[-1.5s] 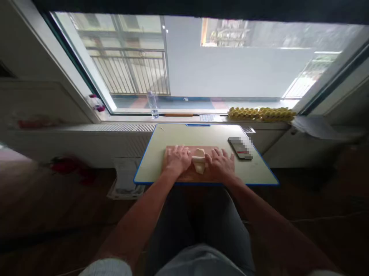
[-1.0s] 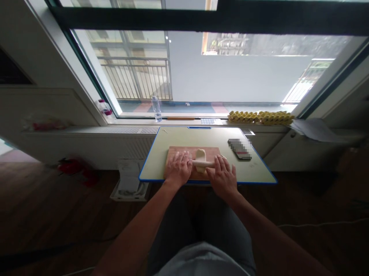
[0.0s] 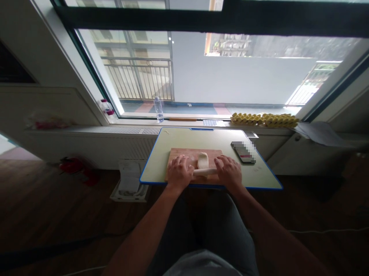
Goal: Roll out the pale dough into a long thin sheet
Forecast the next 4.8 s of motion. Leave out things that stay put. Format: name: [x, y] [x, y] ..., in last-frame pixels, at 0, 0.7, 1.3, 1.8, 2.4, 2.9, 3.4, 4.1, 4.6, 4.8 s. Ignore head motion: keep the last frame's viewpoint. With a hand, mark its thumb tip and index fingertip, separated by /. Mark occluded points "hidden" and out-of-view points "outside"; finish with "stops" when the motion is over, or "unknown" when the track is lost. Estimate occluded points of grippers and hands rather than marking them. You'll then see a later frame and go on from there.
pale wooden rolling pin: [204, 172] [202, 166] [202, 162] [202, 160] [202, 161] [202, 164] [202, 166] [202, 168] [202, 163] [202, 162]
left hand: [189, 166]/[189, 158] [188, 154]/[188, 153] [188, 145]/[188, 147] [189, 143]/[189, 145] [190, 146]/[190, 146] [190, 150]/[190, 149] [190, 154]/[191, 151] [188, 157]/[190, 153] [189, 152]/[190, 151] [189, 150]/[190, 151]
right hand: [217, 160]/[216, 159] [213, 156]/[214, 151] [211, 150]/[212, 146] [213, 148]/[213, 144] [211, 150]/[213, 146] [212, 153]/[214, 148] [213, 158]/[215, 150] [214, 163]/[214, 153] [211, 154]/[214, 148] [210, 151]/[214, 146]

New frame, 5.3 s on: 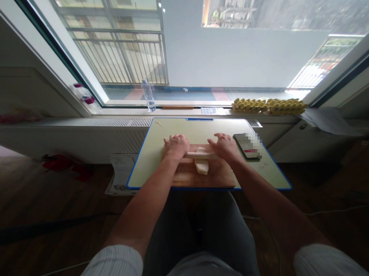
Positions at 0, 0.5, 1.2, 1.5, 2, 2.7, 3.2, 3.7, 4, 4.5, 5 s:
pale wooden rolling pin: [201, 155] [200, 153] [200, 153] [200, 154] [200, 156] [200, 158] [200, 160] [199, 162] [200, 165] [201, 171] [201, 177]
left hand: [185, 139]/[185, 142] [185, 135]/[184, 137] [186, 136]/[185, 138] [187, 137]/[186, 139] [188, 140]/[187, 140] [189, 143]/[188, 142] [189, 146]/[189, 143] [188, 151]/[187, 144] [188, 155]/[186, 149] [187, 163]/[186, 156] [187, 168]/[186, 157]
right hand: [210, 139]/[215, 135] [210, 134]/[214, 132] [209, 137]/[214, 135] [209, 140]/[214, 136] [209, 142]/[212, 138] [209, 145]/[212, 138] [209, 149]/[214, 140] [211, 155]/[215, 146] [211, 160]/[213, 151] [213, 170]/[215, 159] [214, 182]/[216, 166]

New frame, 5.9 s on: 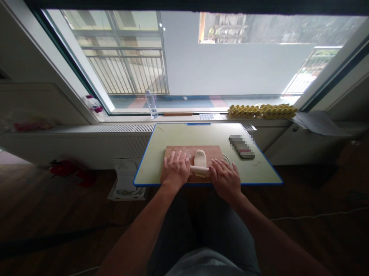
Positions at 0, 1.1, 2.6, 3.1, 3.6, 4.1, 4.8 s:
pale wooden rolling pin: [200, 169] [199, 160] [198, 152] stops
left hand: [187, 159]/[187, 155] [187, 150]/[186, 147] [189, 137]/[188, 139] [190, 133]/[187, 136] [189, 131]/[188, 135] [189, 142]/[188, 146] [191, 151]/[189, 151]
right hand: [212, 167]/[211, 161] [206, 150]/[210, 145] [205, 139]/[209, 139] [205, 136]/[209, 137] [205, 137]/[209, 138] [204, 142]/[207, 144] [206, 150]/[210, 145]

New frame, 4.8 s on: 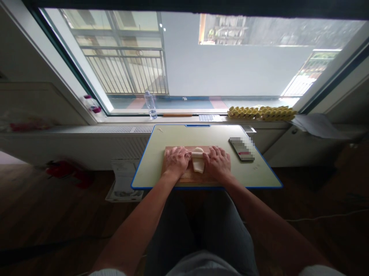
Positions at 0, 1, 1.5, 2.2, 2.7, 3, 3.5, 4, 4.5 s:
left hand: [190, 153]/[189, 153] [190, 150]/[188, 147] [187, 142]/[186, 146] [188, 140]/[185, 145] [188, 145]/[187, 147] [189, 150]/[186, 145] [188, 159]/[187, 152] stops
right hand: [205, 152]/[210, 148] [202, 150]/[208, 145] [200, 143]/[202, 143] [200, 143]/[203, 148] [201, 147]/[205, 147] [202, 153]/[206, 146] [209, 160]/[212, 151] [214, 167]/[217, 157] [212, 166]/[216, 155]

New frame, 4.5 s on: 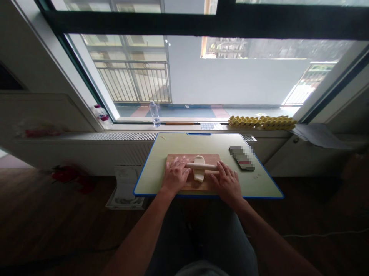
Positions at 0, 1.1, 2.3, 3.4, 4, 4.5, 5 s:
pale wooden rolling pin: [201, 166] [202, 157] [175, 125] [174, 126] [180, 124] [181, 120] [179, 123]
orange-brown wooden rolling pin: [179, 123] [179, 123] [180, 124] [189, 119] [206, 119] [200, 152] [204, 166]
left hand: [188, 170]/[190, 160] [183, 160]/[185, 160] [163, 127]/[163, 127] [167, 128]/[165, 128] [172, 126]/[171, 123] [183, 119]/[182, 119] [193, 158]/[191, 157]
right hand: [213, 174]/[217, 163] [215, 164]/[216, 163] [191, 124]/[192, 123] [197, 119]/[198, 120] [221, 125]/[221, 123] [222, 161]/[216, 154] [215, 163]/[214, 162]

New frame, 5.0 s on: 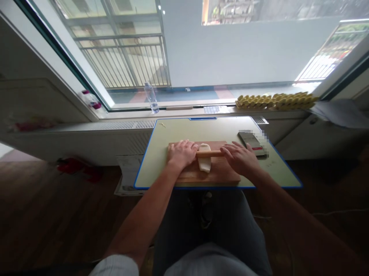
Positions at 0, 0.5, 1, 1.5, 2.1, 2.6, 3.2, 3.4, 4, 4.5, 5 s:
orange-brown wooden rolling pin: [210, 154] [208, 155] [205, 147] [210, 160] [208, 156] [206, 158] [203, 146] [204, 150] [208, 167] [204, 154] [203, 147]
left hand: [196, 146]/[195, 145] [194, 149]/[193, 145] [193, 139]/[193, 137] [199, 161]/[194, 149] [207, 167]/[198, 154] [197, 149]/[194, 145] [192, 134]/[189, 135] [193, 139]/[190, 137] [195, 160]/[189, 150] [192, 144]/[190, 141] [193, 136]/[189, 135]
right hand: [222, 151]/[220, 150] [222, 150]/[222, 144] [217, 138]/[215, 135] [222, 165]/[224, 154] [217, 151]/[217, 152] [215, 148]/[214, 144] [209, 135]/[209, 133] [212, 139]/[212, 135] [218, 159]/[221, 149] [211, 142]/[212, 137] [211, 128]/[208, 126]

